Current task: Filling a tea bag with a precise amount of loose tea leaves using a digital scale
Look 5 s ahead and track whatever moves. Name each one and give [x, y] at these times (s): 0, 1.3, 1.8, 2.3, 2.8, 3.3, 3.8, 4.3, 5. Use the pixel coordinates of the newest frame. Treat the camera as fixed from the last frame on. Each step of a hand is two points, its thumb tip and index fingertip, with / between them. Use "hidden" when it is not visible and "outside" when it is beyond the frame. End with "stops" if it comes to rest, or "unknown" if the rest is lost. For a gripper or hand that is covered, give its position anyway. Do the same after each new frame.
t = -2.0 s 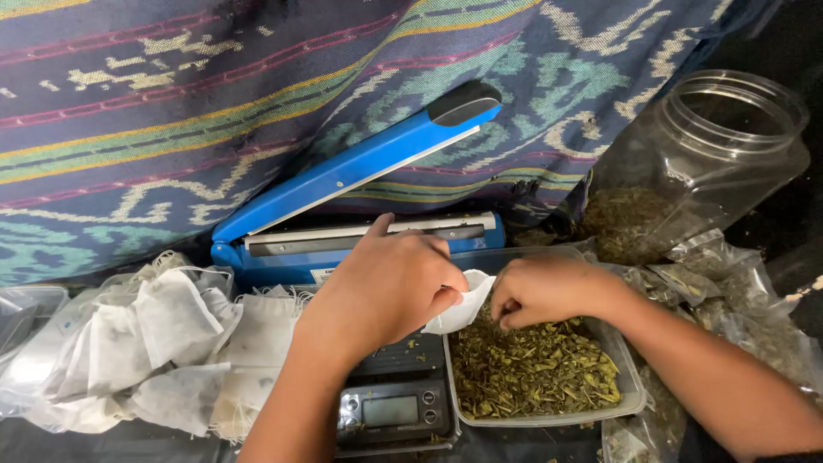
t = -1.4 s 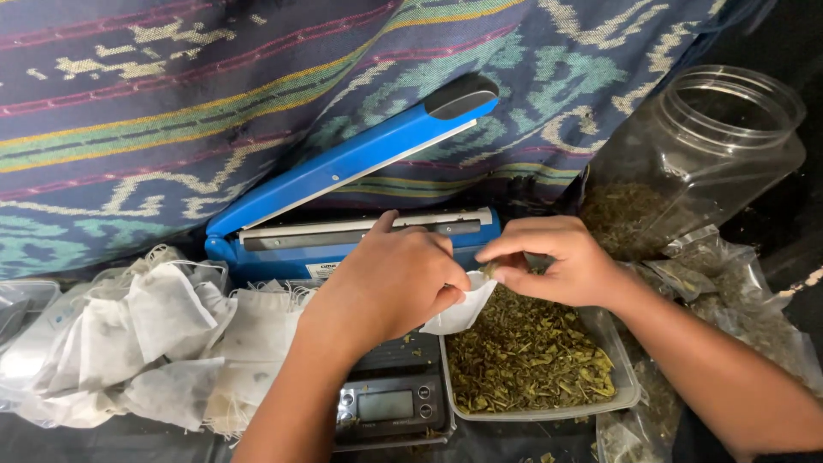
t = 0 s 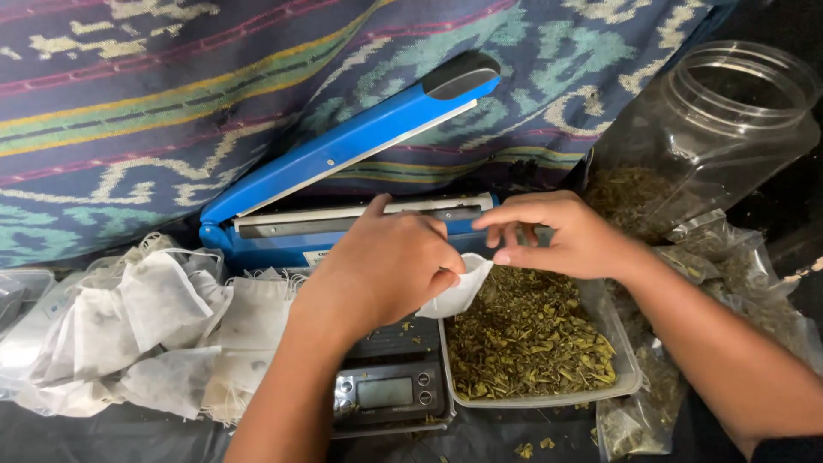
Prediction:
white tea bag: [457, 289] [468, 294] [450, 281] [438, 272] [439, 272] [437, 275] [443, 281] stops
left hand: [449, 270]/[455, 288] [464, 279]/[466, 290] [439, 257]/[430, 284] [420, 244]/[405, 286] [424, 249]/[414, 285] [416, 248]/[396, 285] [429, 254]/[412, 290] [428, 253]/[404, 290] [429, 257]/[416, 291]
right hand: [496, 260]/[473, 229] [491, 256]/[481, 245] [494, 269]/[488, 261] [501, 366]/[480, 355] [505, 375]/[462, 349] [515, 368]/[500, 351] [519, 294]/[508, 290] [511, 283]/[495, 267] [511, 291]/[536, 288]

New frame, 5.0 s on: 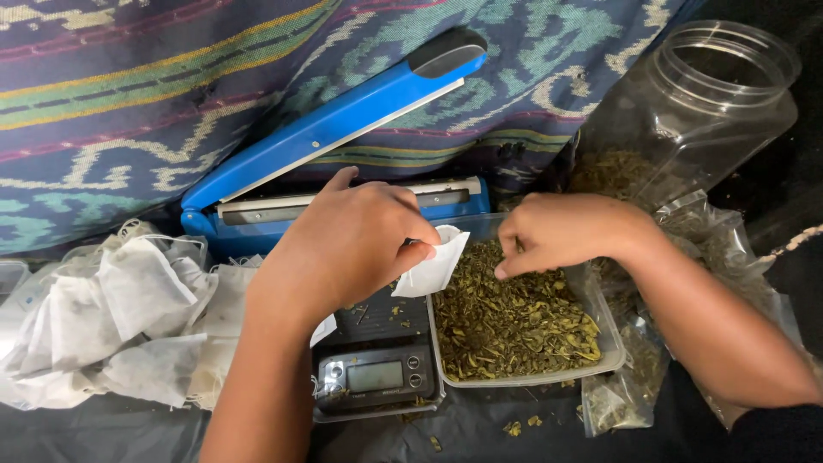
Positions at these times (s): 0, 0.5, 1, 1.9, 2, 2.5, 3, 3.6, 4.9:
white tea bag: [433, 265] [437, 266] [455, 275] [450, 269] [448, 270] [455, 276] [452, 276] [452, 282] [448, 283]
left hand: [418, 241]/[405, 275] [416, 238]/[397, 274] [450, 258]/[447, 275] [426, 241]/[409, 274] [427, 242]/[415, 278] [450, 256]/[443, 279] [442, 245]/[431, 276] [449, 255]/[449, 272] [446, 254]/[437, 279]
right hand: [500, 275]/[525, 271] [491, 299]/[466, 269] [489, 229]/[483, 224] [493, 302]/[475, 287] [492, 291]/[489, 286] [486, 235]/[482, 221] [493, 226]/[481, 225] [487, 251]/[477, 252] [479, 279]/[470, 270]

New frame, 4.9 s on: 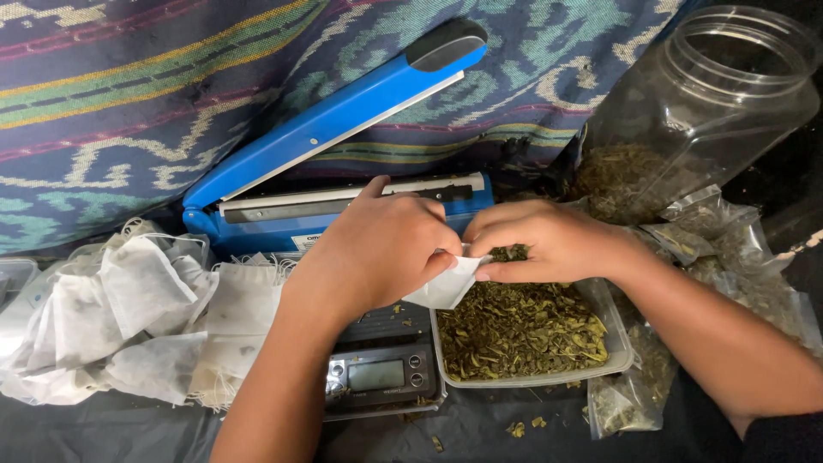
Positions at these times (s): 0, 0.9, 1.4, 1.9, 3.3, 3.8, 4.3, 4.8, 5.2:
white tea bag: [447, 282] [439, 255] [446, 262] [455, 267] [442, 266] stops
left hand: [445, 252]/[436, 277] [424, 229]/[430, 252] [431, 239]/[438, 261] [441, 245]/[455, 260] [435, 249]/[434, 258] [429, 240]/[426, 251] [422, 254]/[416, 265] [421, 250]/[409, 266] [427, 254]/[419, 265]
right hand: [479, 278]/[471, 268] [487, 285]/[458, 253] [488, 270]/[480, 265] [487, 224]/[472, 220] [476, 270]/[498, 267] [477, 275]/[472, 256] [477, 274]/[475, 261] stops

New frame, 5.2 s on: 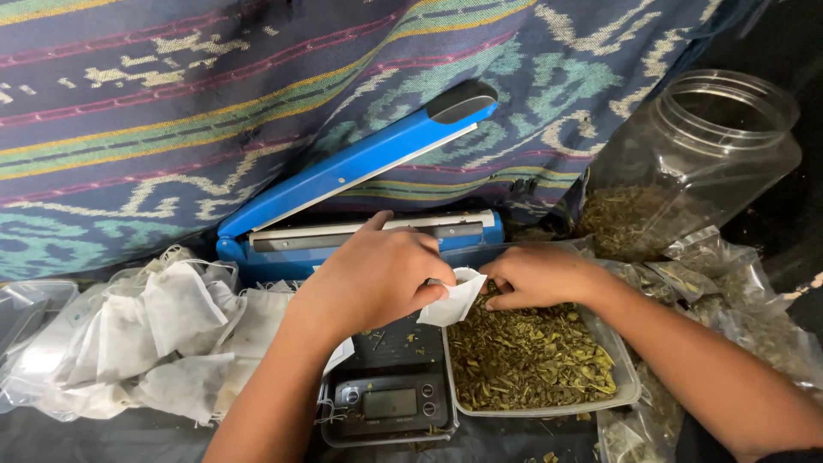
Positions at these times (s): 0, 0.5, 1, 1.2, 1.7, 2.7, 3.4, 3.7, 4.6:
right hand: [486, 303]/[490, 293] [487, 302]/[490, 298] [487, 303]/[489, 297] [487, 302]/[491, 298] [484, 303]/[488, 299] [483, 277]/[465, 263] [498, 313]/[501, 311] [494, 266]/[487, 257] [517, 324]/[507, 309]

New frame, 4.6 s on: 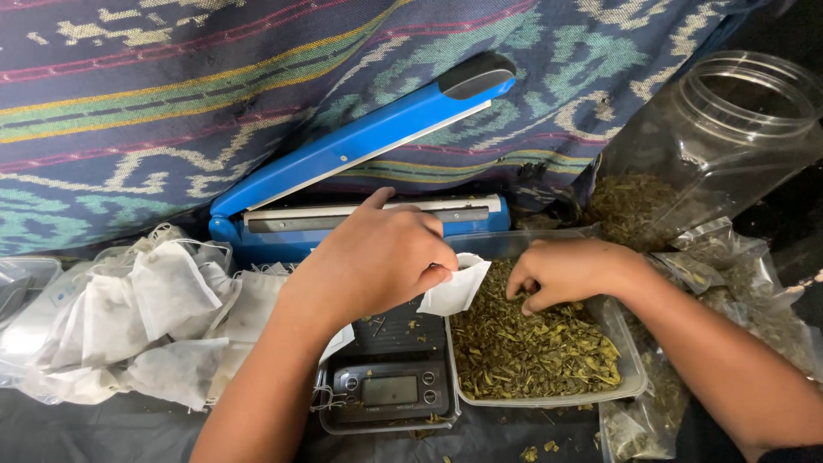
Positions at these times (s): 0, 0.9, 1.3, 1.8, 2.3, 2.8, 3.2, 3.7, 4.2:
white tea bag: [455, 287] [472, 293] [457, 285] [455, 283] [456, 286] [457, 286] [457, 285] [468, 298] [461, 289]
left hand: [445, 266]/[434, 284] [467, 278]/[451, 291] [448, 265]/[431, 283] [441, 261]/[419, 286] [443, 261]/[425, 288] [442, 264]/[430, 289] [440, 265]/[436, 285] [468, 280]/[456, 291] [455, 269]/[446, 284]
right hand: [522, 312]/[511, 297] [506, 257]/[489, 244] [516, 262]/[502, 248] [533, 287]/[517, 256] [525, 290]/[508, 268] [522, 290]/[512, 273] [521, 289]/[511, 271] [509, 254]/[503, 249] [508, 279]/[494, 262]

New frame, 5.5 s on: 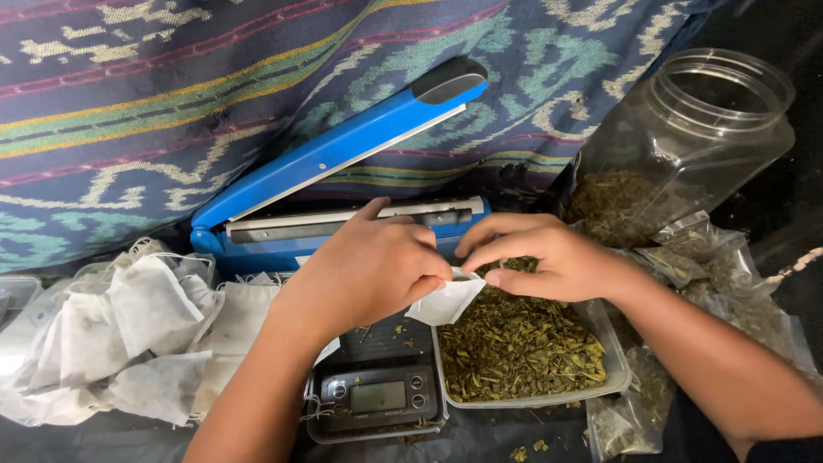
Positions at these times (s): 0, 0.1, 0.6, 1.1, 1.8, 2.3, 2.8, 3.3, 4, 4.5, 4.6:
left hand: [443, 282]/[434, 290] [441, 279]/[430, 290] [432, 272]/[420, 292] [437, 274]/[423, 293] [431, 272]/[421, 290] [441, 277]/[427, 293] [446, 279]/[424, 296] [435, 274]/[425, 289] [428, 270]/[415, 292] [444, 278]/[423, 296] [442, 278]/[422, 297]
right hand: [485, 276]/[461, 272] [486, 272]/[468, 274] [491, 319]/[468, 305] [489, 284]/[485, 285] [506, 319]/[484, 299] [482, 246]/[477, 237] [476, 267]/[465, 248] [481, 260]/[468, 244] [495, 312]/[482, 303] [480, 264]/[463, 230] [484, 266]/[467, 221]

